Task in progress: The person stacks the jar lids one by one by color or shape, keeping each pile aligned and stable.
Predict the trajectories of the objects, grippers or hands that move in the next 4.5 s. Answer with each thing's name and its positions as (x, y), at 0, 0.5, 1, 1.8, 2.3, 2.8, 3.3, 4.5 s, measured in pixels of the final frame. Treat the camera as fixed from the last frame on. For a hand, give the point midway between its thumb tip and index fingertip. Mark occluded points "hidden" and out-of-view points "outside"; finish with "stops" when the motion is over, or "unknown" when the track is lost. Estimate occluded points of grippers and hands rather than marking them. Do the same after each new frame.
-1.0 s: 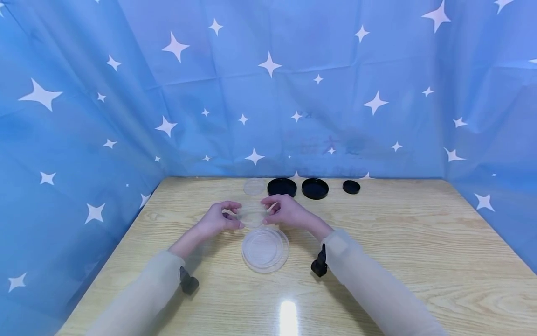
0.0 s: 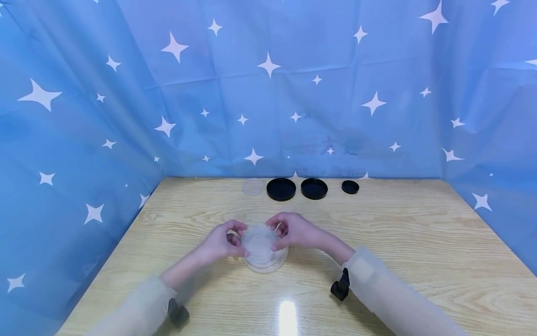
left hand: (254, 242) (255, 244) (255, 245) (256, 246) (255, 246) (256, 245) (255, 245) (246, 199)
right hand: (276, 237) (276, 241) (276, 242) (276, 243) (275, 243) (275, 243) (275, 240) (273, 193)

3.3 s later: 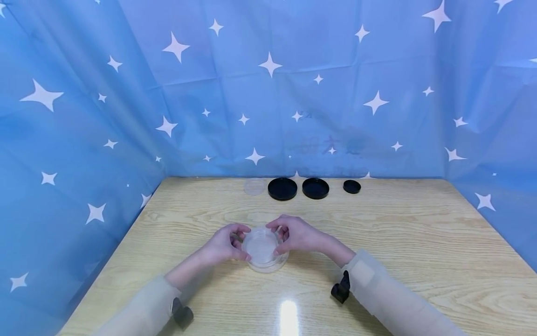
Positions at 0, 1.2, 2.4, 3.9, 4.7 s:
small clear plastic lid: (254, 188) (254, 188) (254, 188) (252, 188) (250, 201)
left hand: (256, 245) (247, 199) (247, 187) (252, 189) (249, 204)
right hand: (276, 240) (275, 193) (265, 188) (265, 190) (264, 202)

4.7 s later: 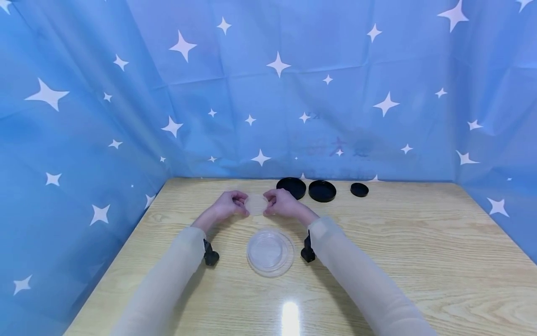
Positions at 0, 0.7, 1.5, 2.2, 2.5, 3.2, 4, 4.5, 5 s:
small clear plastic lid: (256, 203) (259, 211) (262, 213) (264, 230) (265, 239) (264, 244) (264, 245) stops
left hand: (255, 206) (256, 212) (259, 214) (261, 232) (262, 241) (261, 246) (261, 247) (261, 244) (266, 220)
right hand: (270, 204) (273, 210) (278, 211) (281, 228) (283, 237) (282, 243) (281, 244) (283, 240) (301, 209)

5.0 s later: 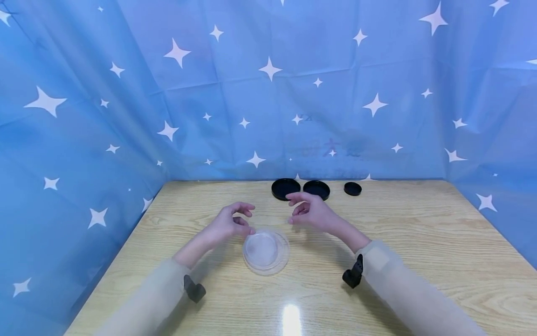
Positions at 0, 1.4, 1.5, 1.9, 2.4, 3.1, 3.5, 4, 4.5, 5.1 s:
large black lid: (286, 189) (286, 189) (286, 189) (286, 189) (286, 188) (283, 192) (279, 197) (279, 200) stops
left hand: (260, 220) (273, 188) (273, 188) (276, 188) (279, 187) (277, 192) (274, 198) stops
right hand: (294, 208) (300, 186) (300, 186) (300, 187) (299, 189) (297, 193) (296, 197) (295, 200) stops

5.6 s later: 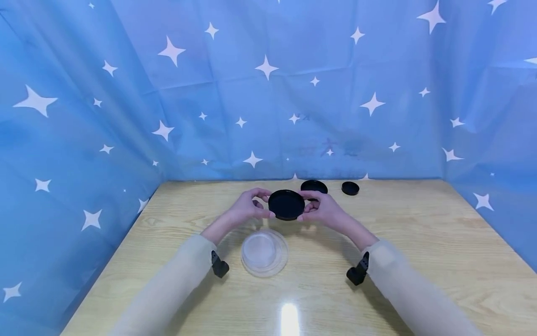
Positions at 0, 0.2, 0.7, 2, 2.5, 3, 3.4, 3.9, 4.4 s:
large black lid: (286, 204) (293, 209) (307, 220) (329, 252) stops
left hand: (280, 206) (286, 210) (299, 222) (322, 256) (321, 257) (321, 245) (313, 196) (304, 174) (309, 180)
right hand: (306, 206) (313, 209) (329, 220) (351, 252) (351, 253) (351, 245) (347, 210) (339, 186) (335, 185)

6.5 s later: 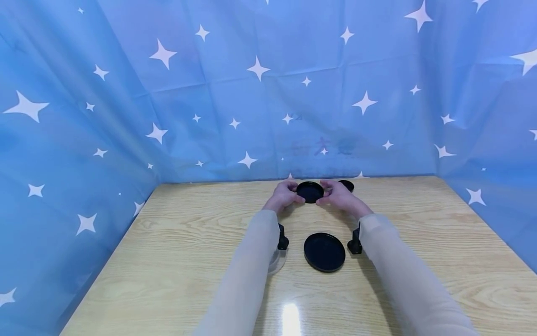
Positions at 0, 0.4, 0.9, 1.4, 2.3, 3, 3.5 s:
medium black lid: (310, 192) (310, 193) (311, 192) (310, 192) (317, 188) (324, 204) (324, 224)
left hand: (309, 192) (309, 192) (309, 192) (309, 193) (315, 187) (322, 204) (321, 224)
right hand: (325, 191) (324, 192) (325, 192) (325, 192) (333, 187) (343, 204) (343, 224)

